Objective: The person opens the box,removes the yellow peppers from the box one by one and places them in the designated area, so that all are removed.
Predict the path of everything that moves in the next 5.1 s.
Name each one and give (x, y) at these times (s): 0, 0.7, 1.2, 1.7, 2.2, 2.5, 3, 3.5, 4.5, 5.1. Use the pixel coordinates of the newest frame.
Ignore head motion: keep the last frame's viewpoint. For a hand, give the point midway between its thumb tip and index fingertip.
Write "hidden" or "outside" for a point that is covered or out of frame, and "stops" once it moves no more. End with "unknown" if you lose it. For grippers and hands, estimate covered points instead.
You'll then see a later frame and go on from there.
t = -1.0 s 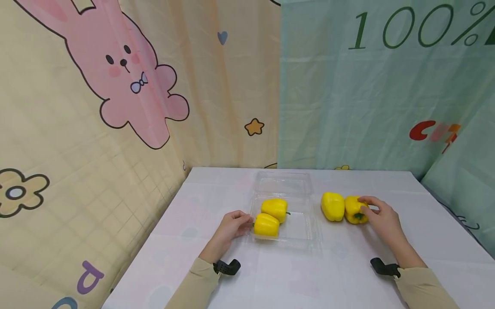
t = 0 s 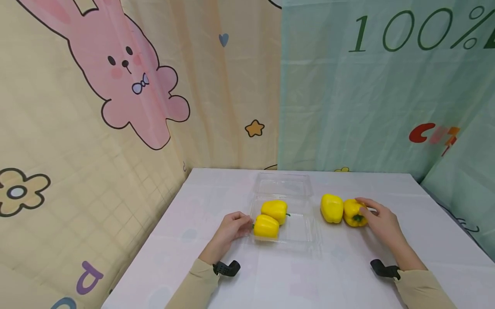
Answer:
right hand: (359, 203) (364, 199) (361, 194) (349, 187) (335, 183) (328, 184) (315, 184) (301, 187) (280, 203) (276, 211)

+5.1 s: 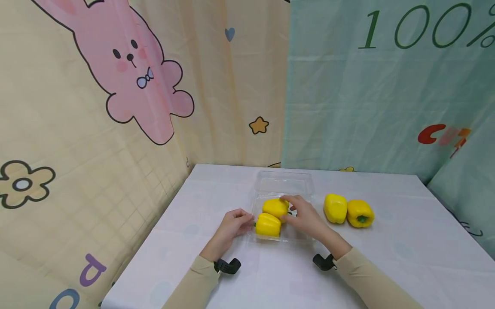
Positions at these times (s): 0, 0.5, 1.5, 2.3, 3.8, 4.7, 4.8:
yellow bell pepper: (275, 209) (277, 209) (282, 210) (283, 208) (291, 199) (302, 198) (304, 199)
right hand: (278, 209) (278, 211) (283, 213) (283, 209) (291, 202) (302, 200) (304, 201)

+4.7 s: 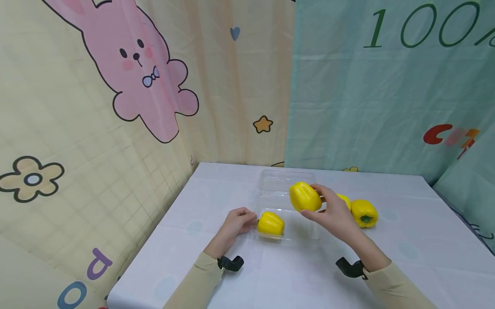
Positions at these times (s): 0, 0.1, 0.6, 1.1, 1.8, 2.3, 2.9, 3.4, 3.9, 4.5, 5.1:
yellow bell pepper: (306, 197) (307, 198) (319, 198) (329, 201) (342, 208) (347, 214) (347, 223) (346, 229) (345, 231) stops
right hand: (305, 199) (307, 200) (318, 200) (328, 202) (339, 206) (340, 208) (339, 218) (339, 223) stops

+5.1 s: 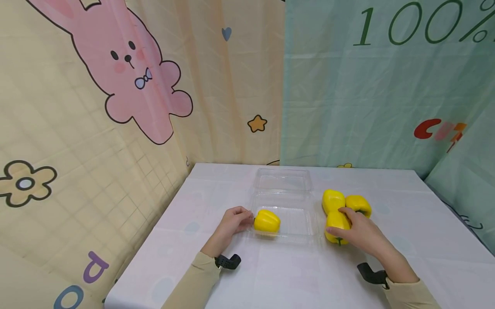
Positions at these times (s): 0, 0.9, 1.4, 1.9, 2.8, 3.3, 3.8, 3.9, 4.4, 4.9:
right hand: (334, 221) (337, 220) (337, 219) (338, 219) (326, 207) (309, 206) (294, 209) (291, 209) (279, 213) (273, 215)

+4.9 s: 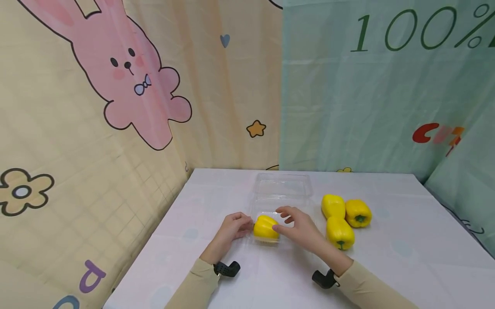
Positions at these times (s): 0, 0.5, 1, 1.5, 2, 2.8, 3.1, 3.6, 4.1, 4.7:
right hand: (272, 221) (268, 220) (265, 222) (265, 225) (264, 226) (266, 226) (265, 226) (265, 226) (264, 225) (267, 218)

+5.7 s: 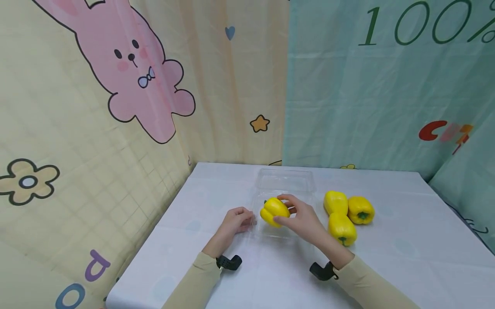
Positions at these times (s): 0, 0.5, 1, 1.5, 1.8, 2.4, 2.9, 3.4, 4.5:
yellow bell pepper: (275, 212) (278, 212) (284, 214) (290, 212) (300, 208) (320, 203) (342, 205) (363, 209) (372, 230)
right hand: (273, 209) (276, 209) (283, 210) (290, 208) (301, 204) (324, 198) (347, 199) (371, 204) (378, 223)

